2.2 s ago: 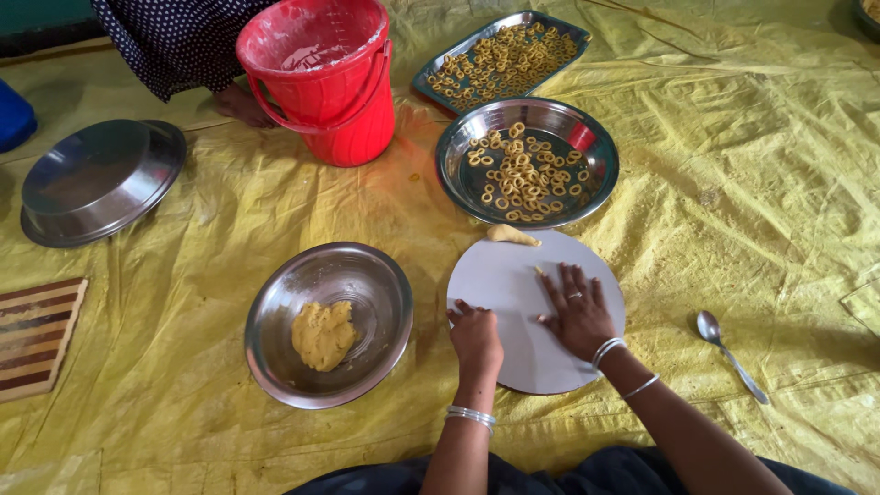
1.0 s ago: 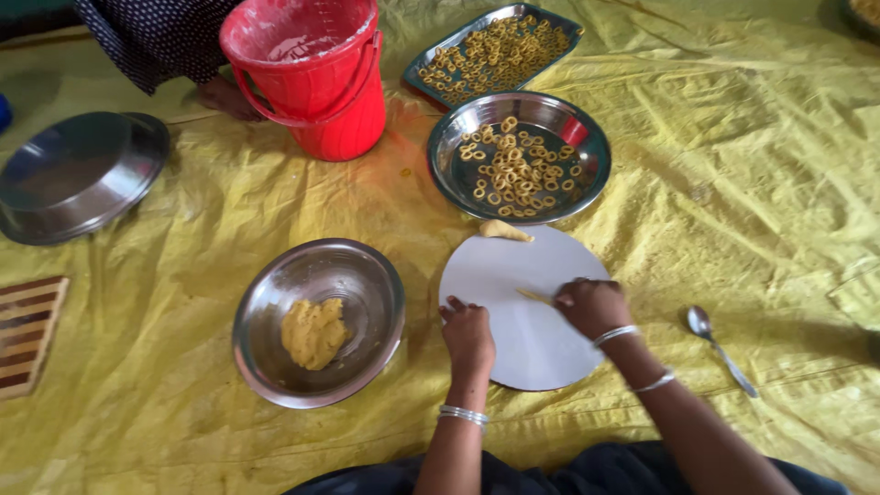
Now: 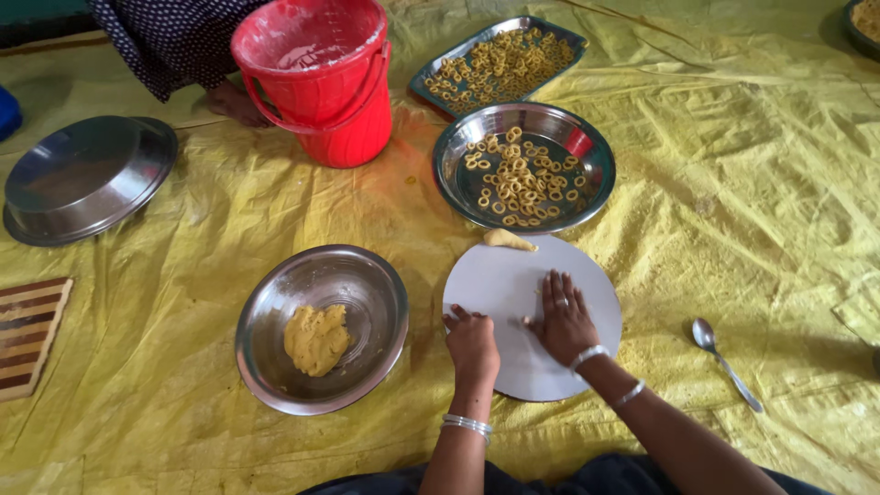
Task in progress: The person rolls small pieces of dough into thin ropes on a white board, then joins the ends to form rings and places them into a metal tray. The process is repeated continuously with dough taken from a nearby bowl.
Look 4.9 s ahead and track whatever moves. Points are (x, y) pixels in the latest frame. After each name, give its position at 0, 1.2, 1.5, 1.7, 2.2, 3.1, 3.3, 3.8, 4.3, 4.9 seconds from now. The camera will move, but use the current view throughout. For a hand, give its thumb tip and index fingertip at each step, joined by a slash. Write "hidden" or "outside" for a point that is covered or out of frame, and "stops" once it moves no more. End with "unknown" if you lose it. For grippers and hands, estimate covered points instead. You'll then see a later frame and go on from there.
thin yellow dough rope: (557, 313) (553, 321) (555, 313) (550, 310) (552, 319) (542, 330) (543, 329) (546, 335) (548, 341) (544, 335)
right hand: (521, 318)/(548, 272) (517, 363)/(551, 314) (511, 339)/(541, 291) (511, 341)/(541, 293) (504, 337)/(528, 289) (521, 388)/(559, 343) (528, 370)/(564, 322) (507, 387)/(538, 335) (504, 397)/(530, 341) (495, 376)/(514, 322)

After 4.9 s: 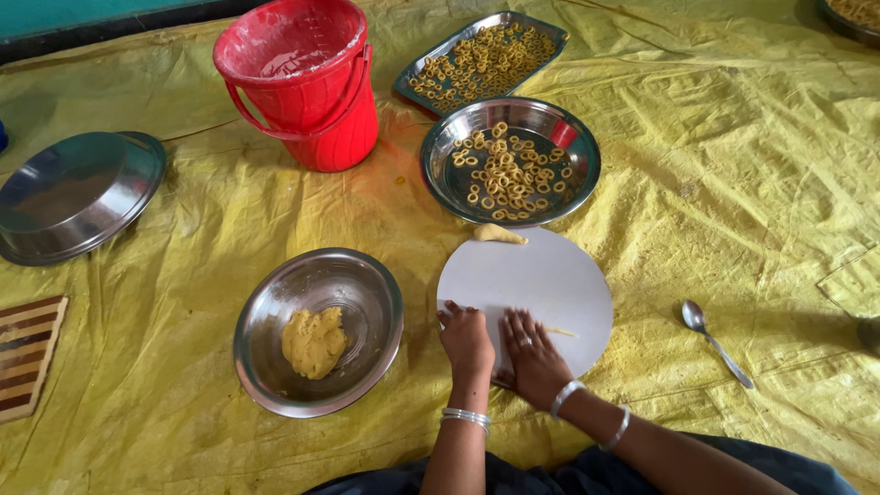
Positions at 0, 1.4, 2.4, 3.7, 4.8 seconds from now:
thin yellow dough rope: (538, 327) (534, 324) (539, 319) (532, 310) (531, 313)
right hand: (491, 370)/(508, 316) (508, 378)/(540, 326) (515, 368)/(544, 316) (536, 365)/(563, 318) (566, 294)/(562, 282)

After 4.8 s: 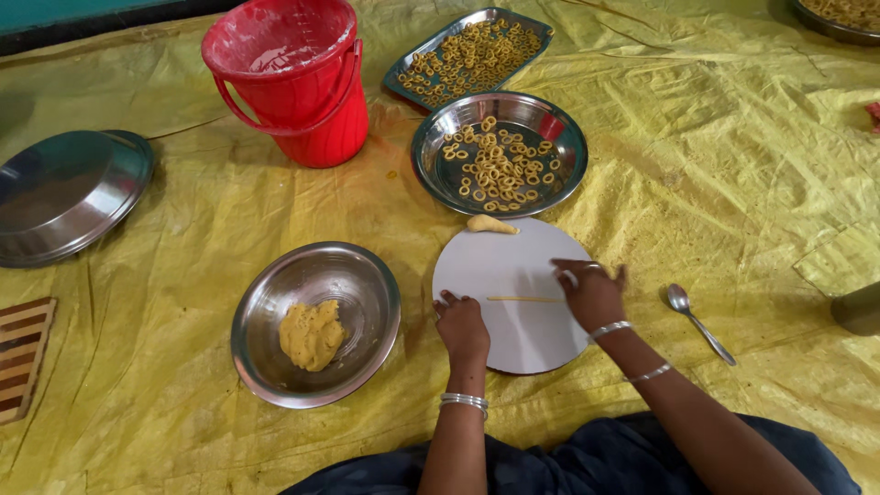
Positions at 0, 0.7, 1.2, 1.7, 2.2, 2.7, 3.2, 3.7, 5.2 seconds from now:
thin yellow dough rope: (527, 298) (513, 282) (530, 290) (529, 301) (531, 306) (537, 313) (535, 305) (554, 317) (531, 294)
small yellow dough ring: hidden hidden hidden hidden (533, 314) (541, 325) (531, 324) (504, 150) hidden
left hand: (464, 320)/(461, 297) (544, 309)/(538, 304) (511, 287)/(518, 290) (528, 294)/(530, 305) (532, 304)/(531, 313) (539, 314)/(539, 325) (527, 311)/(528, 324) (507, 155)/(505, 150) (523, 292)/(523, 287)
right hand: (560, 279)/(555, 268) (537, 278)/(538, 272) (552, 290)/(549, 288) (540, 299)/(541, 294) (538, 306)/(534, 296) (541, 316)/(528, 305) (543, 306)/(537, 300) (553, 304)/(542, 299) (538, 296)/(539, 289)

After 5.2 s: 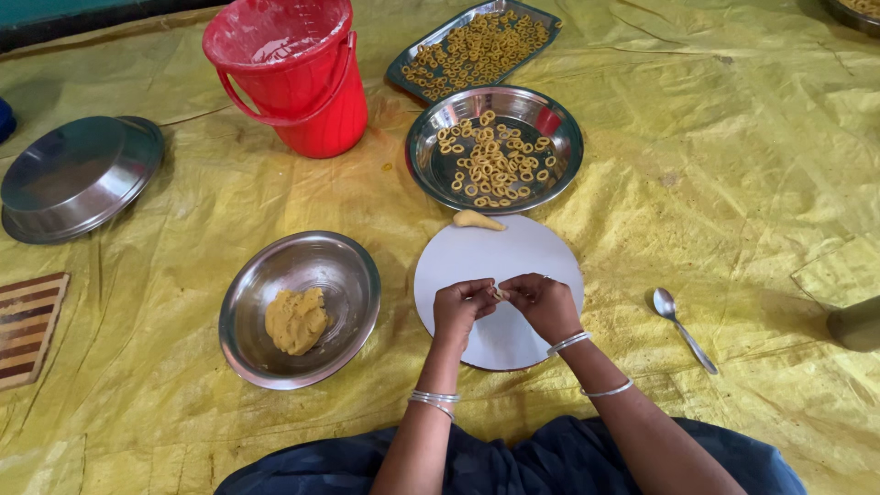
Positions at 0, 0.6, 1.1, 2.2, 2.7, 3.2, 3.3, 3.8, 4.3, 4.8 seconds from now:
thin yellow dough rope: (499, 292) (497, 301) (496, 310) hidden hidden hidden hidden hidden hidden hidden
tapered lump of yellow dough: (476, 220) (476, 220) (476, 220) (476, 220) (476, 220) (476, 220) (476, 220) (476, 220) (476, 220) (476, 239)
left hand: (491, 289)/(493, 284) (493, 300)/(488, 286) (493, 300)/(488, 289) (455, 233)/(449, 220) (369, 485)/(378, 439) outside outside outside (438, 295)/(441, 287) (452, 283)/(456, 273)
right hand: (504, 294)/(506, 286) (498, 299)/(500, 288) (503, 310)/(497, 304) (541, 270)/(534, 264) (439, 457)/(436, 443) (478, 476)/(488, 454) (487, 466)/(497, 442) (591, 392)/(620, 371) (513, 268)/(513, 256) (490, 250)/(491, 233)

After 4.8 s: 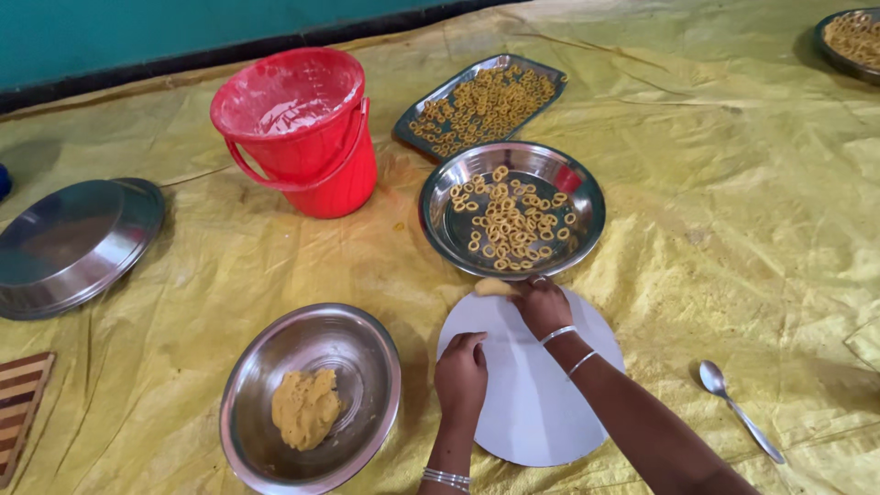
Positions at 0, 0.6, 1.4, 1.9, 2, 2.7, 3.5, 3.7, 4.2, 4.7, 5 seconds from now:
long yellow dough rope: hidden (549, 289) hidden hidden hidden (570, 409) (532, 357) (545, 333) (546, 320) (520, 366) (533, 332)
left hand: (478, 345)/(483, 334) (474, 369)/(455, 332) (465, 368)/(453, 328) (469, 372)/(452, 324) (466, 370)/(451, 324) (465, 372)/(450, 320) (475, 375)/(451, 319) stops
right hand: (512, 300)/(512, 281) (536, 288)/(538, 281) (508, 358)/(542, 303) (535, 296)/(579, 256) (510, 369)/(547, 318) (511, 441)/(520, 379) (519, 382)/(533, 326) (524, 331)/(554, 281) (543, 293)/(580, 253) (507, 403)/(520, 343) (528, 329)/(553, 281)

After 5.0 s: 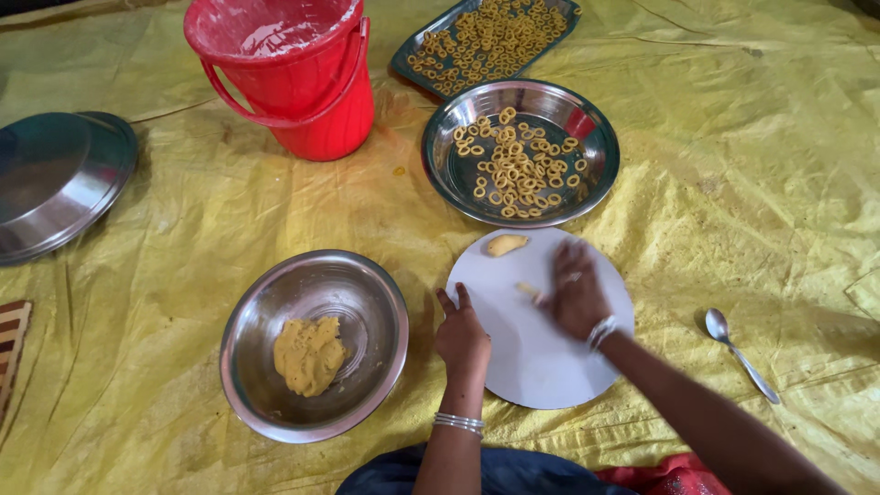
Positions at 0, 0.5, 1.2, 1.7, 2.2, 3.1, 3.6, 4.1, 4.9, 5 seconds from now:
long yellow dough rope: (542, 297) (554, 291) (549, 291) (536, 347) (540, 292) (557, 326) (555, 321) (556, 302) (551, 336) (552, 319)
left hand: (480, 336)/(455, 283) (474, 341)/(460, 281) (466, 330)/(461, 280) (467, 331)/(458, 277) (473, 339)/(457, 279) (448, 319)/(458, 276) stops
right hand: (537, 294)/(565, 247) (555, 284)/(583, 238) (554, 281)/(573, 237) (518, 393)/(521, 334) (532, 307)/(549, 258) (569, 347)/(578, 297) (490, 372)/(507, 312) (478, 328)/(500, 278) (490, 405)/(502, 345) (485, 364)/(497, 313)

